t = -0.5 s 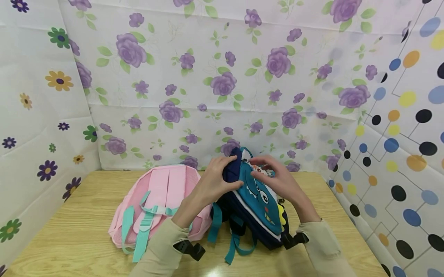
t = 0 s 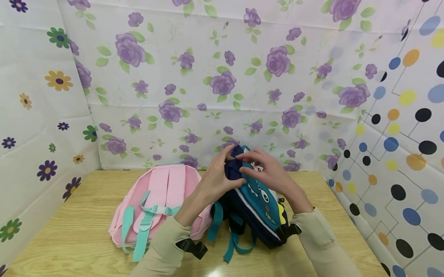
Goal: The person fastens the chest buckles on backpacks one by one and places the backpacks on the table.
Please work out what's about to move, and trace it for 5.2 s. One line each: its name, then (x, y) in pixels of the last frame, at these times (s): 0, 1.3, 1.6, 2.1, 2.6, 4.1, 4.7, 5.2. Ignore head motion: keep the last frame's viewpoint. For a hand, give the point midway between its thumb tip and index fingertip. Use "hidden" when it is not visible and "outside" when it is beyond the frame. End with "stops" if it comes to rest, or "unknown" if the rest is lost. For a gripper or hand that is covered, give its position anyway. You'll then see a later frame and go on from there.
navy and teal dinosaur backpack: (255, 199) (260, 197) (269, 196) (283, 200) (286, 200) (307, 205) stops
left hand: (237, 161) (238, 158) (232, 161) (234, 184) (225, 186) (225, 162) (232, 164) (238, 164)
right hand: (236, 164) (248, 159) (265, 157) (283, 157) (288, 157) (336, 171) (342, 179) (347, 183)

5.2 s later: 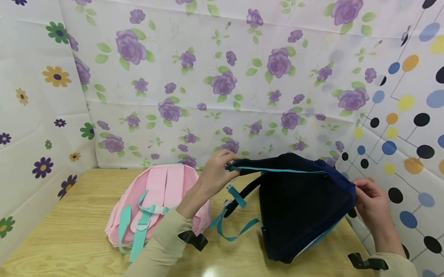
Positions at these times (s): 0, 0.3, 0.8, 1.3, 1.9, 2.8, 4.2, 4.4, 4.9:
navy and teal dinosaur backpack: (303, 206) (297, 205) (283, 207) (270, 211) (267, 211) (265, 211) stops
left hand: (238, 165) (239, 168) (241, 176) (246, 188) (260, 197) (257, 194) (263, 199) (262, 200) (258, 210)
right hand: (345, 185) (342, 191) (329, 201) (311, 212) (307, 216) (290, 195) (256, 207) (256, 211) (262, 211)

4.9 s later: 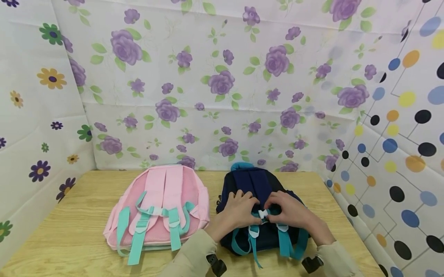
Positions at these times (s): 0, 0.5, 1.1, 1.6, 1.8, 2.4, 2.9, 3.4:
right hand: (261, 211) (267, 209) (271, 208) (271, 205) (271, 202) (269, 199) (266, 201) (263, 201)

